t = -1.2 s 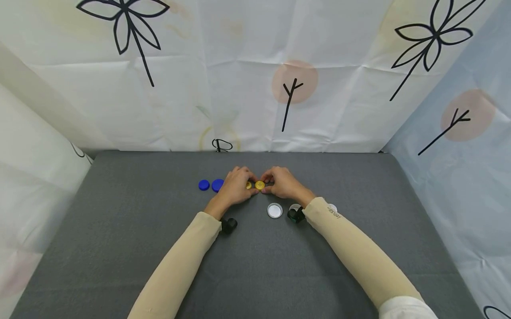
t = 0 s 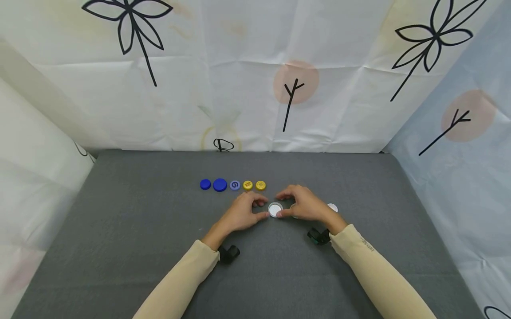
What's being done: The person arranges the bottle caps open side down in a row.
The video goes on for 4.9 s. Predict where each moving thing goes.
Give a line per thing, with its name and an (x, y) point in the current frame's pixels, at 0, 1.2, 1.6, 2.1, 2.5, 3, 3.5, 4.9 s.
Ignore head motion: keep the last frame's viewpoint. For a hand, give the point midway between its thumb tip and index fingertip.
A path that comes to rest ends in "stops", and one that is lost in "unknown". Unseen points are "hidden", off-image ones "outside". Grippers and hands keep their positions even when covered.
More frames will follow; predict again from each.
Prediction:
large white bottle cap: (275, 210) (272, 208) (270, 203) (268, 198) (269, 194) (272, 194) (275, 184) (275, 185)
left hand: (268, 209) (269, 210) (264, 204) (262, 197) (263, 195) (269, 195) (273, 187) (273, 186)
right hand: (274, 208) (272, 210) (271, 206) (273, 198) (272, 195) (273, 197) (277, 186) (278, 185)

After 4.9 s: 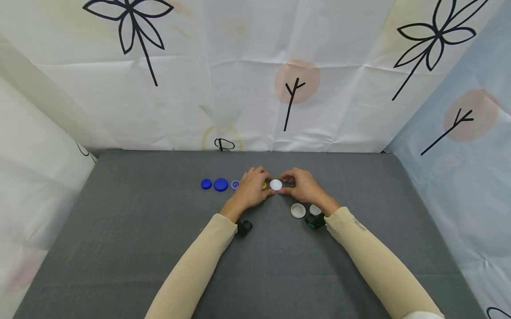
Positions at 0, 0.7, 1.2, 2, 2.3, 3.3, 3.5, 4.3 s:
large white bottle cap: (298, 211) (298, 211) (298, 211) (298, 206) (296, 204) (295, 195) (294, 193) (293, 185)
left hand: (274, 185) (290, 204) (296, 213) (293, 205) (292, 203) (291, 196) (292, 194) (291, 186)
right hand: (279, 185) (298, 207) (300, 213) (299, 207) (300, 203) (297, 198) (296, 196) (294, 187)

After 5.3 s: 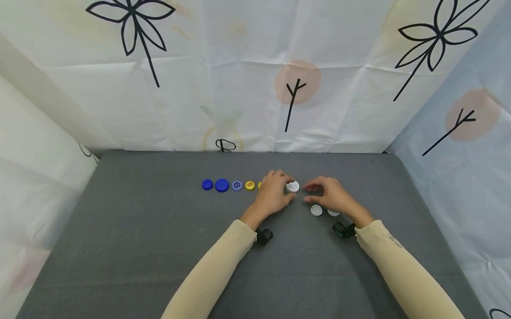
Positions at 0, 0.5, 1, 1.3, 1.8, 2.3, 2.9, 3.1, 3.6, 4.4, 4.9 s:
small white cap with printed code: (316, 210) (316, 210) (317, 211) (317, 209) (303, 205) (272, 206) (265, 206) (266, 205) (267, 202) (300, 191) (308, 185)
left hand: (295, 189) (310, 208) (314, 212) (315, 211) (301, 207) (269, 209) (261, 206) (262, 204) (264, 204) (298, 193) (306, 187)
right hand: (304, 195) (321, 211) (320, 214) (320, 213) (305, 208) (273, 210) (267, 207) (268, 205) (268, 204) (301, 193) (309, 187)

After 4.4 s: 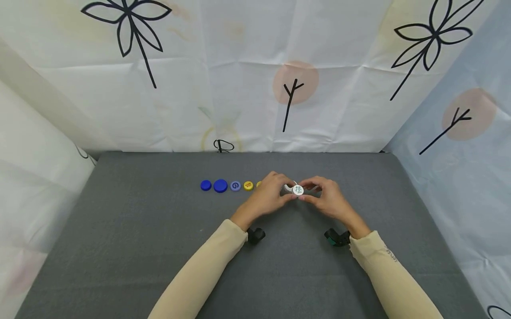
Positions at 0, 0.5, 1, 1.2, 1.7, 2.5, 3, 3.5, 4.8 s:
white cap with green logo: (331, 209) (331, 209) (331, 209) (331, 209) (331, 209) (331, 210) (312, 208) (293, 206) (311, 193)
left hand: (296, 192) (304, 186) (304, 186) (304, 185) (315, 190) (328, 211) (310, 210) (289, 206) (309, 195)
right hand: (299, 193) (307, 187) (306, 187) (306, 187) (319, 193) (332, 211) (312, 211) (295, 207) (311, 196)

